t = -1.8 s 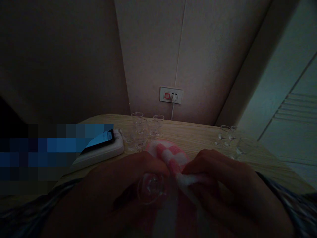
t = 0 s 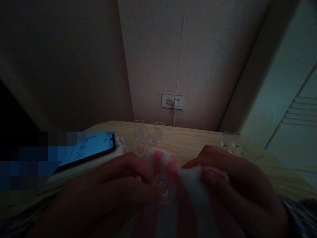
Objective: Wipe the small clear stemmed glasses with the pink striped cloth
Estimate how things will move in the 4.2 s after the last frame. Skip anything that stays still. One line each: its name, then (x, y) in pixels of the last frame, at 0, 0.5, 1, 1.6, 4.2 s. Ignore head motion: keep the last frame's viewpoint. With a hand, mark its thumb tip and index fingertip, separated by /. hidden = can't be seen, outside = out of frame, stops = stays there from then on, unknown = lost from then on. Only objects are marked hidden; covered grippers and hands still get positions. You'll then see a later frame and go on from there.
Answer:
pink and white striped cloth: (181, 195) (176, 200) (175, 201) (177, 201) (182, 196)
right hand: (199, 172)/(183, 185) (190, 198)/(168, 186) (191, 212)/(165, 194) (200, 198)/(173, 178) (194, 181)/(200, 189)

